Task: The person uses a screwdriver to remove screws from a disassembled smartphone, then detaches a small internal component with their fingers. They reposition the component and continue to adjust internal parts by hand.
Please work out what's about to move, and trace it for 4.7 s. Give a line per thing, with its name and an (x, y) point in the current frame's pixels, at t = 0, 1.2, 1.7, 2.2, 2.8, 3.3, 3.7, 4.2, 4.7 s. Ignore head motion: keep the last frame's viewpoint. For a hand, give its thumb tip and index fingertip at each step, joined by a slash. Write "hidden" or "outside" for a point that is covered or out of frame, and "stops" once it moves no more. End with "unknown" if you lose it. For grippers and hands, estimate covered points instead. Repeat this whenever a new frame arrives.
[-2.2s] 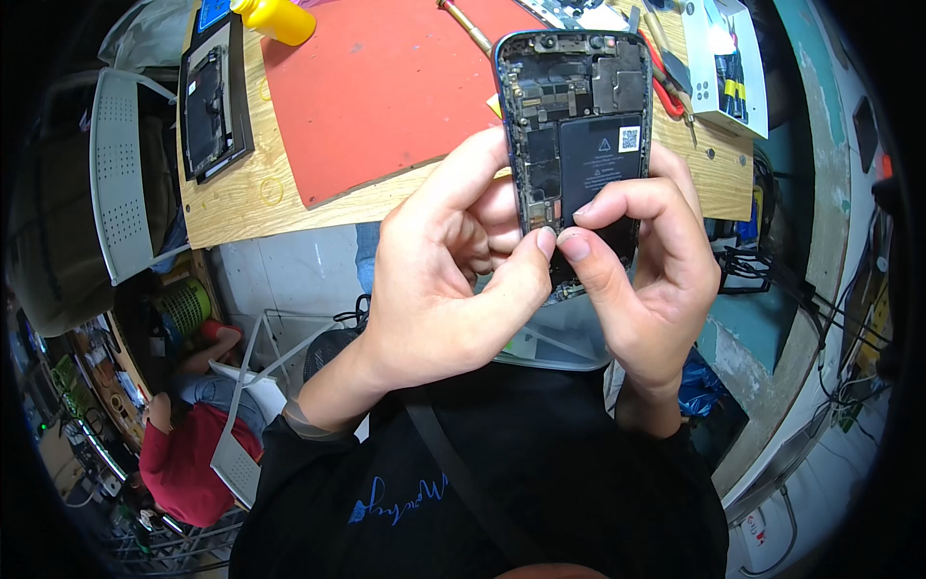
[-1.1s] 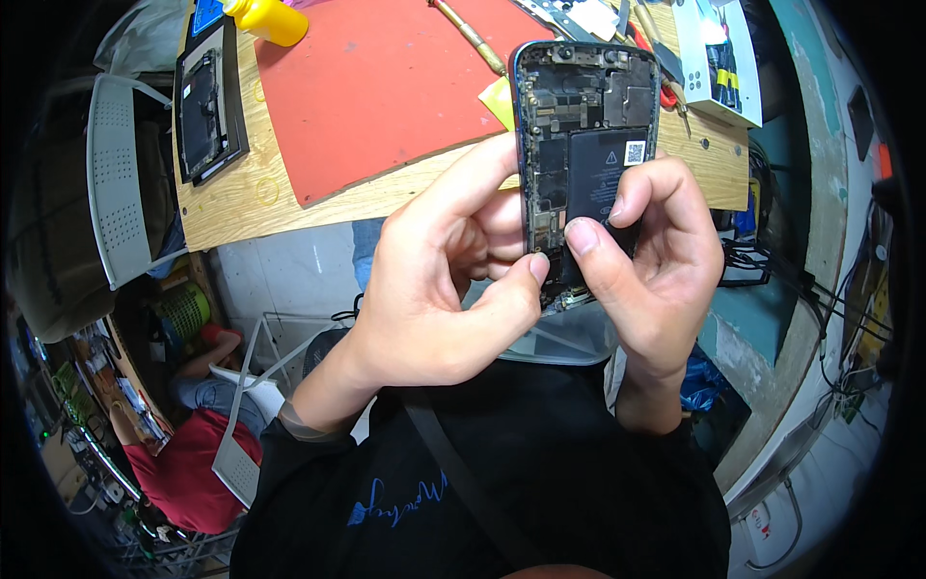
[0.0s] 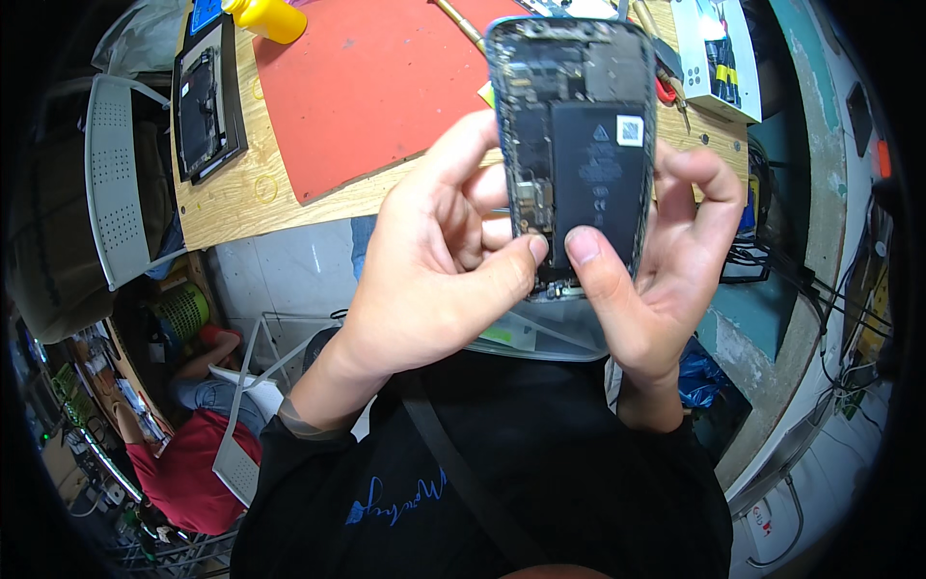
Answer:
opened blue smartphone: (573, 156) (554, 101) (549, 104) (544, 109) (546, 94) (577, 108) (568, 107) (564, 107) (572, 109)
left hand: (547, 252)/(532, 116) (529, 218)/(470, 68) (516, 204)/(535, 124) (514, 212)/(540, 150) (526, 225)/(529, 109) (536, 262)/(550, 121) (530, 238)/(553, 121) (533, 230)/(562, 127) (530, 234)/(561, 130)
right hand: (585, 234)/(660, 151) (535, 247)/(560, 155) (534, 250)/(558, 159) (535, 247)/(561, 165) (551, 226)/(583, 117) (548, 218)/(581, 115) (543, 198)/(578, 131) (546, 198)/(573, 132) (551, 197)/(575, 130)

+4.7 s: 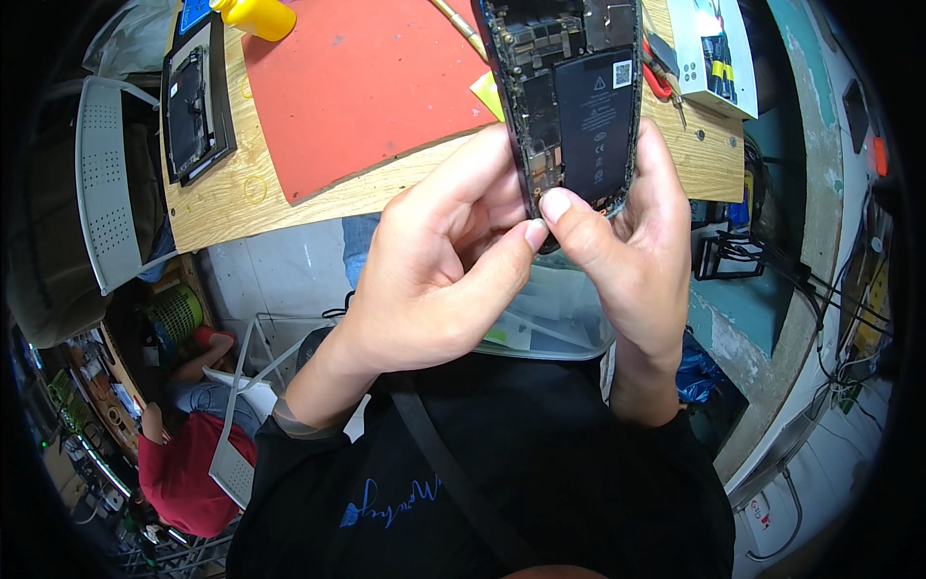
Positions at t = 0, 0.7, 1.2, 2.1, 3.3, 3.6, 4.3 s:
opened blue smartphone: (567, 104) (503, 97) (524, 113) (563, 136) (556, 156) (559, 141) (540, 106)
left hand: (525, 232)/(556, 126) (501, 182)/(509, 118) (495, 201)/(500, 168) (508, 246)/(534, 165) (512, 247)/(538, 186) (517, 229)/(539, 161) (513, 232)/(516, 123)
right hand: (546, 194)/(570, 125) (523, 191)/(535, 127) (519, 208)/(538, 141) (543, 214)/(582, 92) (548, 225)/(584, 74) (544, 217)/(573, 85) (532, 189)/(550, 174)

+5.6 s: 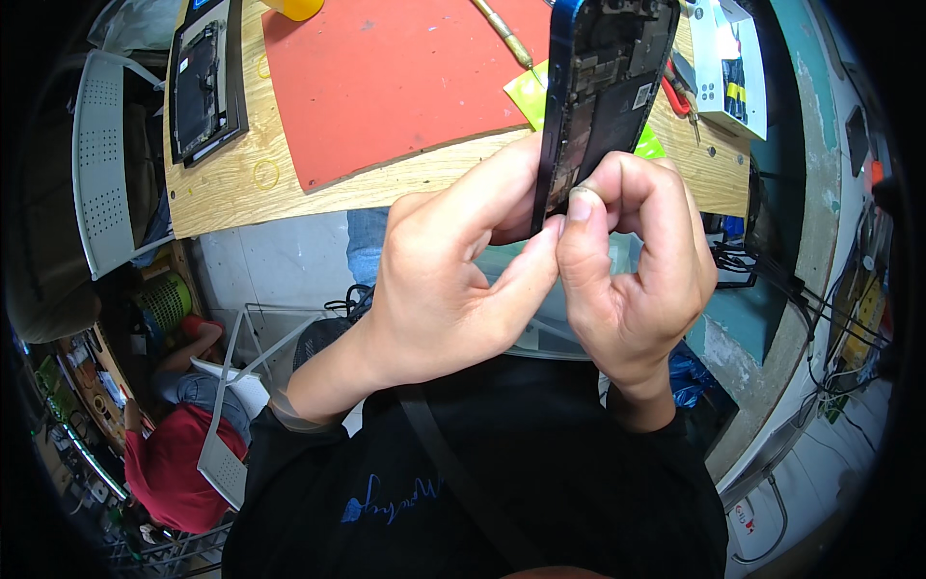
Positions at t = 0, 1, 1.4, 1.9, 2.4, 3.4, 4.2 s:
opened blue smartphone: (600, 116) (589, 104) (576, 114) (601, 129) (603, 133) (595, 133) (604, 123)
left hand: (556, 237)/(561, 139) (553, 228)/(568, 148) (548, 204)/(566, 152) (564, 224)/(576, 144) (564, 238)/(579, 148) (561, 238)/(564, 169) (573, 232)/(570, 152)
right hand: (569, 197)/(590, 182) (562, 188)/(584, 177) (615, 177)/(686, 127) (575, 202)/(658, 87) (584, 206)/(658, 83) (604, 220)/(681, 92) (608, 206)/(643, 110)

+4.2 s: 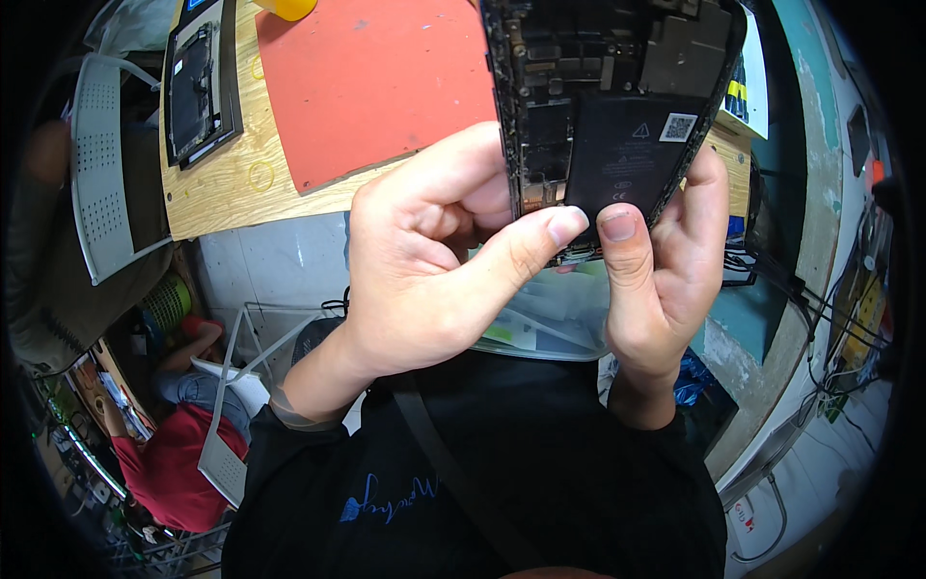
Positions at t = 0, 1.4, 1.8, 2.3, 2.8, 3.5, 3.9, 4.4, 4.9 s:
opened blue smartphone: (602, 123) (521, 148) (482, 155) (462, 115) (473, 61) (479, 58) (480, 56) (479, 58) (482, 65)
left hand: (570, 235)/(566, 153) (499, 187)/(508, 84) (449, 201)/(457, 48) (416, 145)/(415, 38) (473, 106)/outside (443, 111)/(412, 34) (446, 116)/(417, 25) (443, 109)/(422, 24) (455, 116)/(433, 26)
right hand: (605, 208)/(642, 109) (591, 151)/(635, 94) (504, 163)/(470, 122) (497, 111)/(469, 75) (496, 61)/(492, 35) (504, 62)/(505, 35) (527, 55)/(513, 28) (526, 56)/(513, 34) (529, 70)/(513, 41)

